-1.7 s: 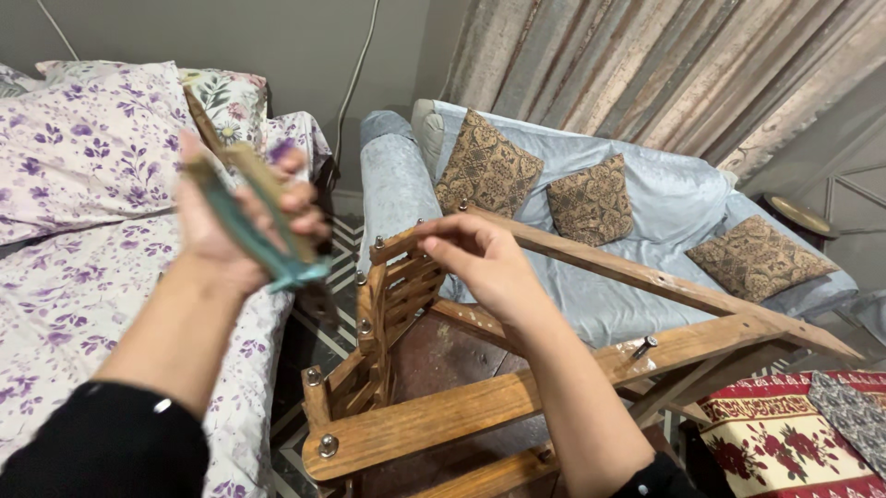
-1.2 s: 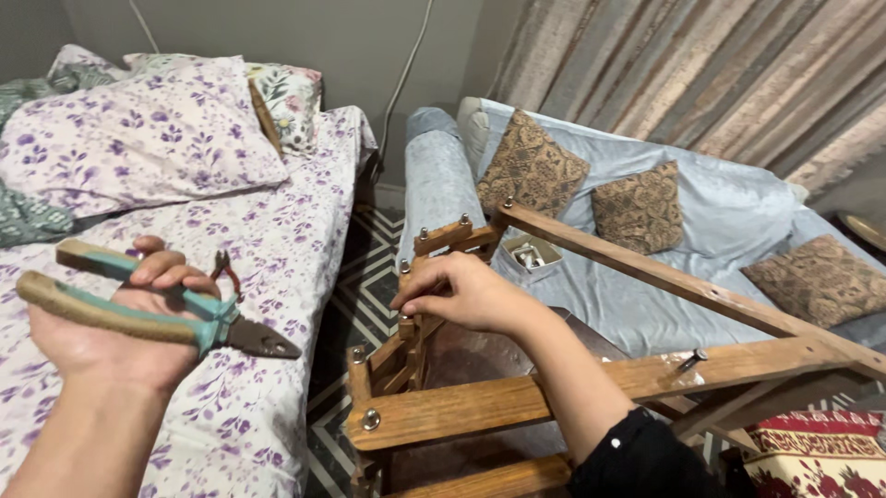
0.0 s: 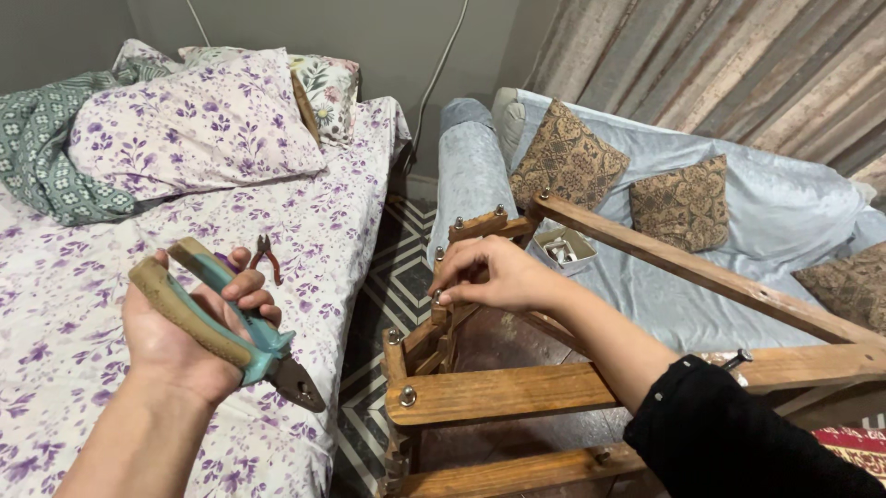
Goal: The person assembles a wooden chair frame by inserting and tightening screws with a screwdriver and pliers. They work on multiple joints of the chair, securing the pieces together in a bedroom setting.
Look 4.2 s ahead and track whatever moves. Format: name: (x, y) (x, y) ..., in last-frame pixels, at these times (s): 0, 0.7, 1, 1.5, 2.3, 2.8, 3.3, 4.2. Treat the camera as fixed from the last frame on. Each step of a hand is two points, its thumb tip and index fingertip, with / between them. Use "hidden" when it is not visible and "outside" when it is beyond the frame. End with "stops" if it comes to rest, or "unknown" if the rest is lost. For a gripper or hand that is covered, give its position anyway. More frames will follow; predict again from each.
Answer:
teal and tan handled pliers: (235, 332) (246, 332) (253, 343) (260, 347) (232, 378) (217, 494) (433, 486) outside
left hand: (163, 251)/(239, 262) (199, 252)/(258, 257) (219, 258)/(270, 266) (242, 272)/(274, 272) (206, 289)/(255, 299) (182, 398)/(256, 402) (405, 404)/(469, 425) outside
right hand: (442, 306)/(433, 293) (445, 307)/(428, 284) (434, 305)/(452, 293) (434, 303)/(428, 293) (416, 283)/(407, 275) (405, 384)/(390, 358) outside outside

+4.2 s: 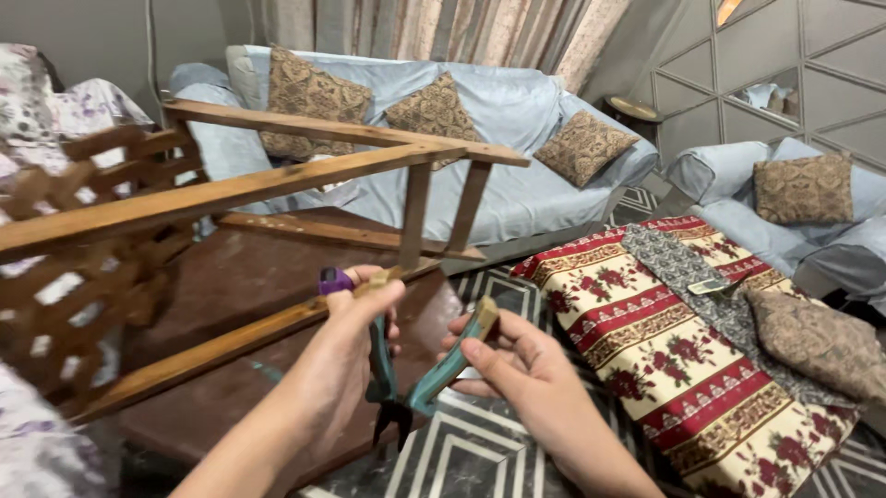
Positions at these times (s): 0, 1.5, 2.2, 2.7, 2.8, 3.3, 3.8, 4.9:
teal and tan handled pliers: (415, 371) (491, 389) stops
small green screwdriver: (266, 371) (266, 371) (425, 322) (687, 154) (695, 135) (732, 120) (727, 117) (705, 126)
left hand: (391, 293)/(383, 286) (245, 357)/(260, 355) (265, 310)/(277, 305) (441, 258)/(452, 257) (479, 242)/(491, 246) (552, 139)/(546, 162) (532, 158)/(519, 180) (533, 160)/(523, 177)
right hand: (471, 343)/(454, 324) (434, 368)/(440, 351) (456, 361)/(456, 359) (721, 186)/(709, 178) (716, 161)/(709, 147) (666, 144)/(654, 132) (640, 140)/(632, 133) (632, 134)/(619, 133)

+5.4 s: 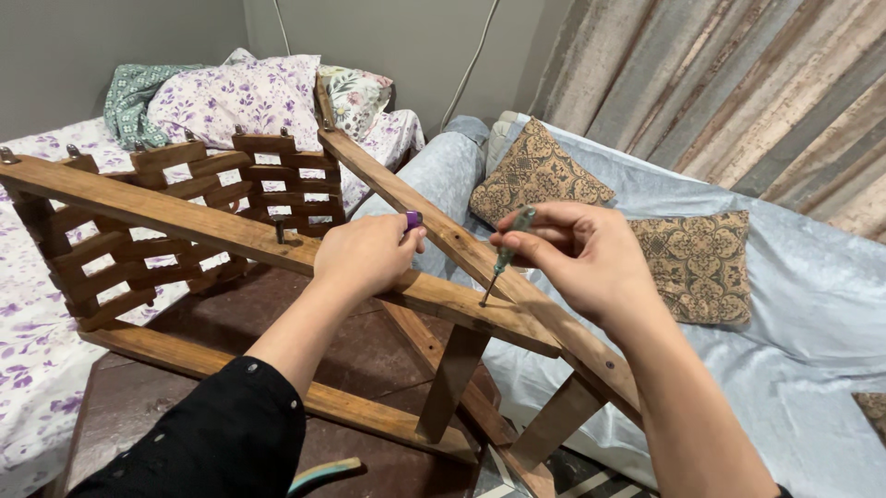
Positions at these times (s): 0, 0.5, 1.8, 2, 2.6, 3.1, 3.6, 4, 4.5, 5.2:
small green screwdriver: (507, 253) (512, 258) (511, 260) (511, 260) (513, 263) (507, 263) (514, 262) (525, 244) (477, 192) (470, 212)
left hand: (420, 231)/(412, 249) (420, 231)/(408, 248) (421, 235)/(403, 244) (421, 237)/(402, 245) (419, 237)/(399, 246) (419, 238)/(401, 247) (412, 232)/(408, 250) (416, 233)/(400, 243) (410, 233)/(395, 246) (414, 234)/(401, 252)
right hand: (517, 231)/(522, 235) (522, 238)/(518, 236) (523, 240)/(516, 235) (524, 243)/(523, 239) (518, 244)/(509, 235) (515, 253)/(524, 252) (522, 246)/(516, 241) (538, 237)/(531, 224) (485, 183)/(477, 173) (465, 208)/(466, 192)

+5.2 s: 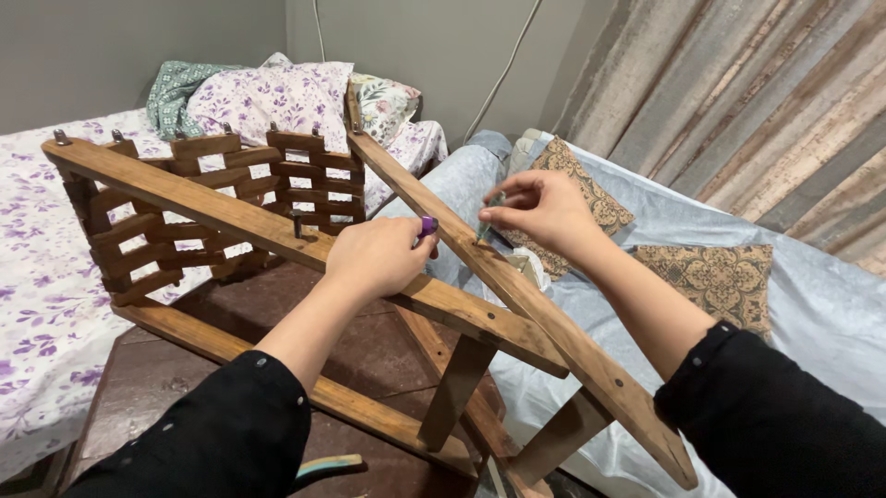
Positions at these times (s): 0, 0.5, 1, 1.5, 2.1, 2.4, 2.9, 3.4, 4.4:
small green screwdriver: (489, 221) (490, 224) (485, 225) (496, 203) (491, 208) (492, 208) (492, 209) (493, 218) (493, 216)
right hand: (485, 218)/(487, 202) (488, 222)/(491, 205) (490, 221)/(497, 203) (507, 191)/(496, 165) (491, 200)/(483, 178) (492, 198)/(502, 182) (493, 201)/(502, 186) (494, 207)/(512, 197) (496, 208)/(505, 191)

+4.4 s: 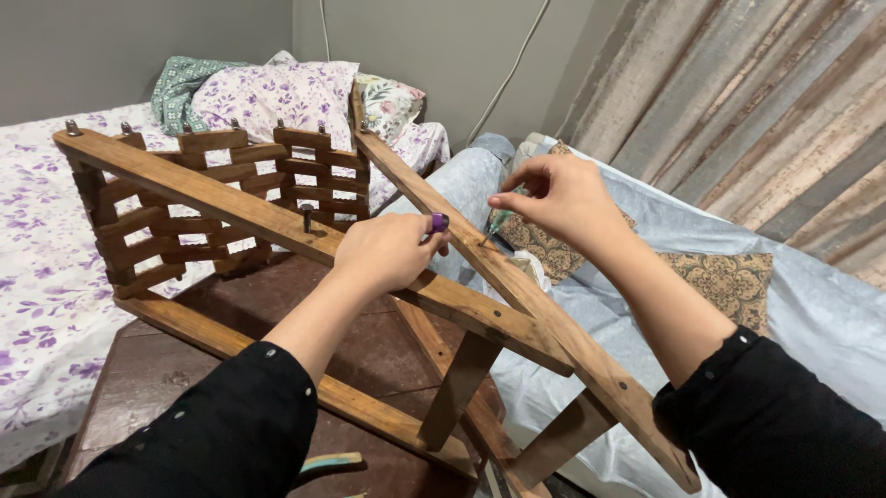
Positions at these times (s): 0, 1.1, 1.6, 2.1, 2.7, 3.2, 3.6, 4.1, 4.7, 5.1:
small green screwdriver: (498, 216) (498, 210) (652, 243) (539, 287) (515, 277) (509, 279) (510, 279) (512, 282) (507, 284) (516, 282)
left hand: (444, 234)/(437, 250) (446, 237)/(429, 267) (441, 249)/(413, 257) (448, 264)/(415, 271) (442, 257)/(418, 273) (442, 257)/(426, 268) stops
right hand: (502, 208)/(512, 191) (493, 197)/(502, 171) (682, 226)/(668, 210) (558, 275)/(545, 244) (532, 270)/(515, 233) (514, 275)/(504, 249) (516, 277)/(512, 256) (521, 283)/(518, 265) (515, 283)/(512, 261) (524, 279)/(515, 256)

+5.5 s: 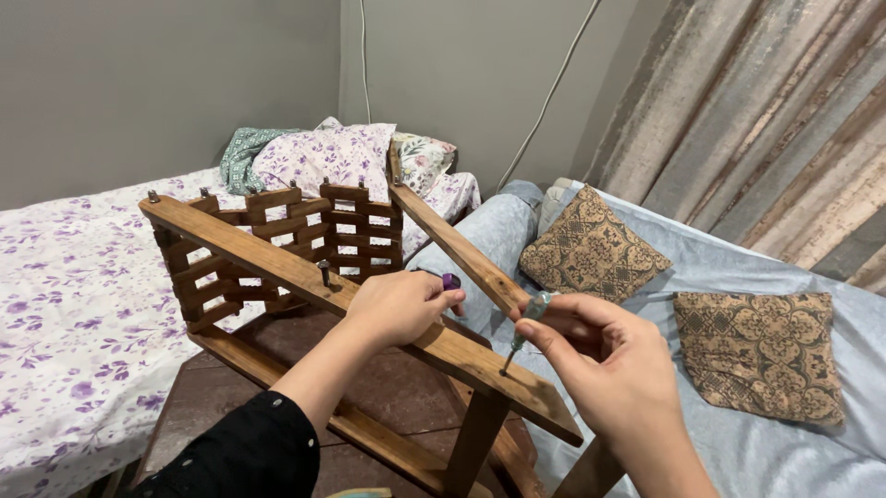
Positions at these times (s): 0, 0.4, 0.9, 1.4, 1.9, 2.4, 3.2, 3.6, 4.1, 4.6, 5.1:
small green screwdriver: (525, 329) (538, 328) (538, 335) (541, 337) (541, 338) (546, 333) (589, 332) (710, 324) (868, 486) (747, 437) (691, 388)
left hand: (462, 296)/(452, 315) (464, 300)/(452, 317) (464, 298)/(453, 309) (463, 305)/(446, 307) (461, 303)/(450, 311) (460, 302)/(452, 312) (461, 301)/(451, 312) (460, 304)/(438, 304) (461, 309)/(434, 295) (541, 300)/(531, 292) (570, 305)/(562, 302)
right hand: (532, 330)/(538, 315) (550, 325)/(536, 306) (549, 330)/(543, 314) (551, 341)/(549, 324) (541, 334)/(560, 317) (551, 340)/(541, 300) (586, 315)/(584, 325) (759, 350)/(750, 347) outside/(882, 493) (775, 442)/(748, 424) (696, 384)/(703, 385)

